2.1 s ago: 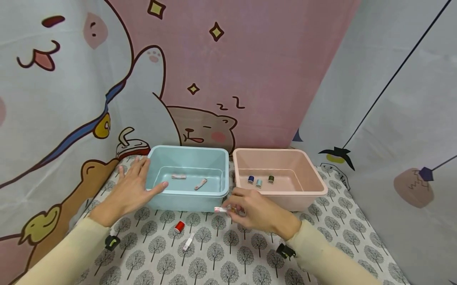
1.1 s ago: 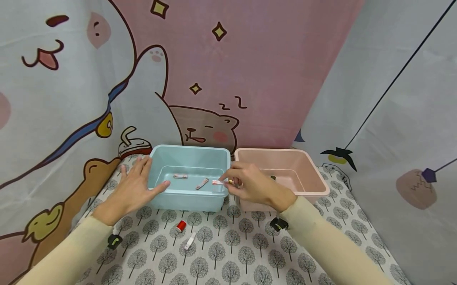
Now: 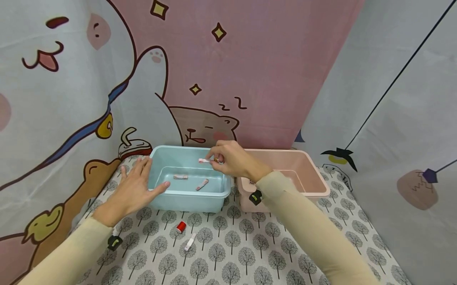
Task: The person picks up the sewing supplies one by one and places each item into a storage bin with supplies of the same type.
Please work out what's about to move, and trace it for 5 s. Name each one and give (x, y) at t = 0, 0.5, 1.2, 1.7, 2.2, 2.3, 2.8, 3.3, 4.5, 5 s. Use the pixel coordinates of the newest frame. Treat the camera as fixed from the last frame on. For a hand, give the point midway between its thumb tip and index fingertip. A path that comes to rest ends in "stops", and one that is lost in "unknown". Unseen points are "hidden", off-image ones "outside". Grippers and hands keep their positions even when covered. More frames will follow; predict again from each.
small pink-white packet with yellow end: (205, 161) (200, 155) (197, 151) (199, 181) stops
right hand: (213, 161) (208, 156) (205, 152) (207, 154) (208, 157) (207, 158) (209, 165) (212, 176) (205, 209) (200, 226)

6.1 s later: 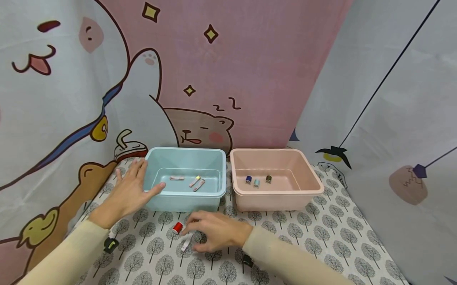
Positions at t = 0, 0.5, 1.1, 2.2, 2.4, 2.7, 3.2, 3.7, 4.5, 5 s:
small white-pink packet: (186, 243) (186, 243) (189, 244) (187, 237) (187, 233) (188, 227) (189, 219) (189, 210) (195, 185) (199, 173)
right hand: (191, 244) (191, 246) (193, 248) (193, 241) (193, 237) (193, 230) (195, 223) (195, 213) (202, 188) (206, 174)

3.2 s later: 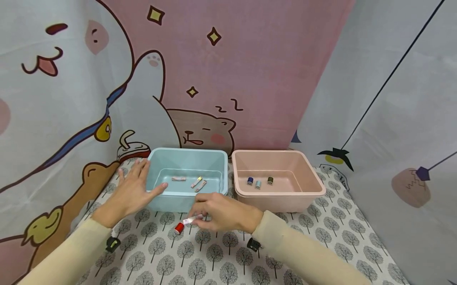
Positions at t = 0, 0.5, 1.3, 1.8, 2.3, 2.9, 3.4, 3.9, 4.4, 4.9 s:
small white-pink packet: (191, 219) (191, 210) (198, 185) (202, 173) (205, 164) (208, 155) (213, 189) stops
right hand: (197, 223) (197, 213) (204, 188) (208, 175) (211, 164) (214, 156) (215, 155) (215, 158) (209, 165) (205, 177)

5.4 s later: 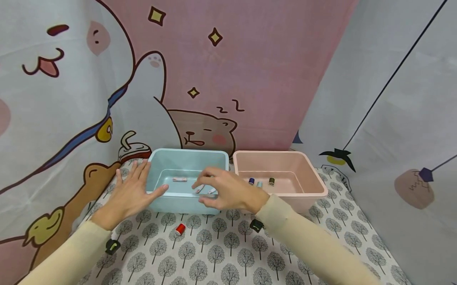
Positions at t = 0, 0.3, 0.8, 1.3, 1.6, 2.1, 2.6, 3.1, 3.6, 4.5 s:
red thread spool: (180, 230) (180, 230) (180, 230) (180, 230) (180, 230) (180, 230) (181, 231) (181, 231) (179, 233) (191, 221)
right hand: (201, 196) (197, 207) (190, 226) (184, 239) (182, 240) (180, 241) (182, 237) (182, 236) (181, 237) (192, 224)

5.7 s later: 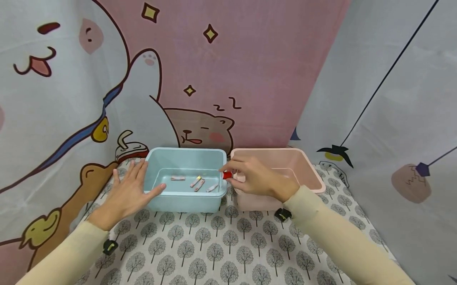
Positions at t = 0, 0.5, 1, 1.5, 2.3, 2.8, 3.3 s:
red thread spool: (227, 175) (239, 165) (246, 159) (247, 155) (244, 178) stops
right hand: (229, 177) (242, 166) (250, 160) (251, 156) (249, 155) (251, 155) (253, 157)

